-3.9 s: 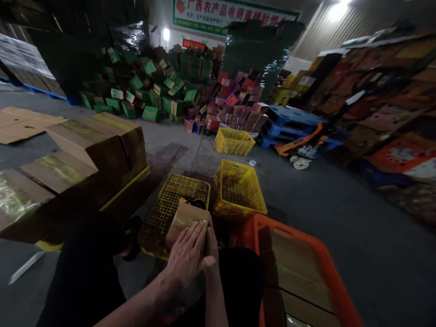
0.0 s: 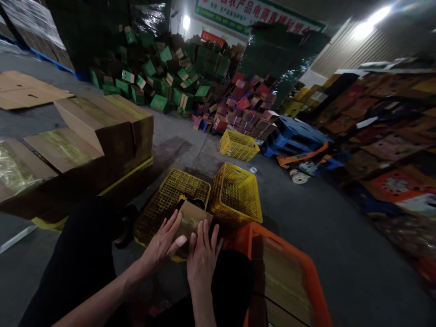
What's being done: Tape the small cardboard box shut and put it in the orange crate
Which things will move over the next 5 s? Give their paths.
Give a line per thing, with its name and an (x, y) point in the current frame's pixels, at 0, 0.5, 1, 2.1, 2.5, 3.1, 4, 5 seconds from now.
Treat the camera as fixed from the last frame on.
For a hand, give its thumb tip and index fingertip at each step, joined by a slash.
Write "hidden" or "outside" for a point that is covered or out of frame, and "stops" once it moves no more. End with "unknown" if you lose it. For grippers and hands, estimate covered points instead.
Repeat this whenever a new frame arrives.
small brown cardboard box: (191, 228) (190, 226) (189, 227) (190, 227) (192, 229) (194, 231) (194, 231) (173, 233)
left hand: (182, 237)/(182, 213) (179, 232)/(181, 211) (178, 234)/(180, 213) (177, 233)/(179, 213) (181, 236)/(180, 213) (191, 244)/(191, 215) (199, 255)/(201, 223) (179, 276)/(178, 236)
right hand: (192, 234)/(200, 220) (186, 233)/(191, 217) (176, 236)/(178, 216) (182, 231)/(178, 217) (180, 229)/(181, 212) (194, 241)/(194, 224) (204, 232)/(205, 222) (204, 236)/(191, 230)

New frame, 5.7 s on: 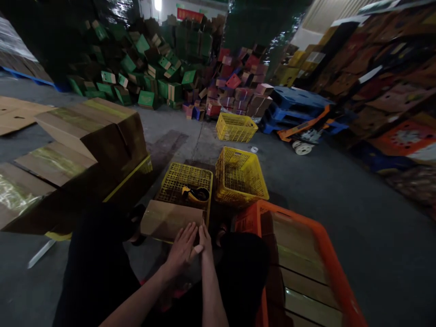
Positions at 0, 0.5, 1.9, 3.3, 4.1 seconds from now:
left hand: (198, 244)/(199, 227) (200, 237)/(201, 222) (166, 229)/(165, 214) (143, 214)/(146, 210) (140, 213)/(148, 210)
right hand: (200, 225)/(198, 220) (200, 224)/(197, 218) (201, 224)/(200, 221) (166, 230)/(176, 216) (149, 226)/(147, 211)

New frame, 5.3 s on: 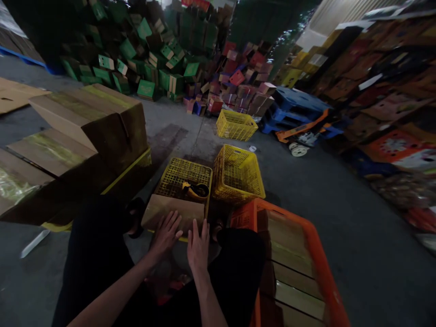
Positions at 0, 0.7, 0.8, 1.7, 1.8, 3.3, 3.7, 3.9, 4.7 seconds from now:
left hand: (179, 230)/(183, 217) (178, 231)/(182, 218) (177, 230)/(182, 218) (180, 230)/(183, 217) (184, 231)/(187, 217) (161, 213)/(156, 201) (158, 212)/(152, 202) (157, 211)/(147, 202) (143, 204)/(150, 205)
right hand: (191, 231)/(195, 220) (188, 234)/(191, 221) (191, 235)/(196, 223) (205, 216)/(204, 210) (205, 217)/(205, 210) (205, 219)/(201, 215) (205, 217)/(200, 215) (205, 217)/(203, 213) (162, 220)/(165, 208)

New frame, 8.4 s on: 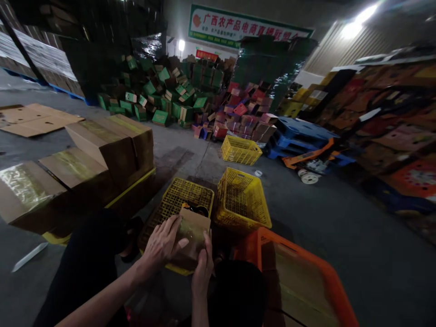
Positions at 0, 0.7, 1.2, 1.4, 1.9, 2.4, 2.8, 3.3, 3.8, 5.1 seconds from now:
left hand: (184, 239)/(183, 216) (191, 259)/(193, 227) (187, 272)/(193, 237) (188, 273)/(193, 238) (191, 270)/(194, 234) (190, 272)/(197, 237) (190, 271)/(197, 237) (190, 269)/(196, 236) (193, 270)/(197, 235) (188, 270)/(189, 231)
right hand: (204, 249)/(204, 233) (205, 252)/(206, 235) (205, 253)/(205, 236) (205, 253)/(205, 236) (206, 251)/(210, 235) (206, 248)/(209, 235) (210, 246)/(209, 234) (209, 237)/(209, 228) (210, 229)/(206, 226) (204, 228)/(205, 222)

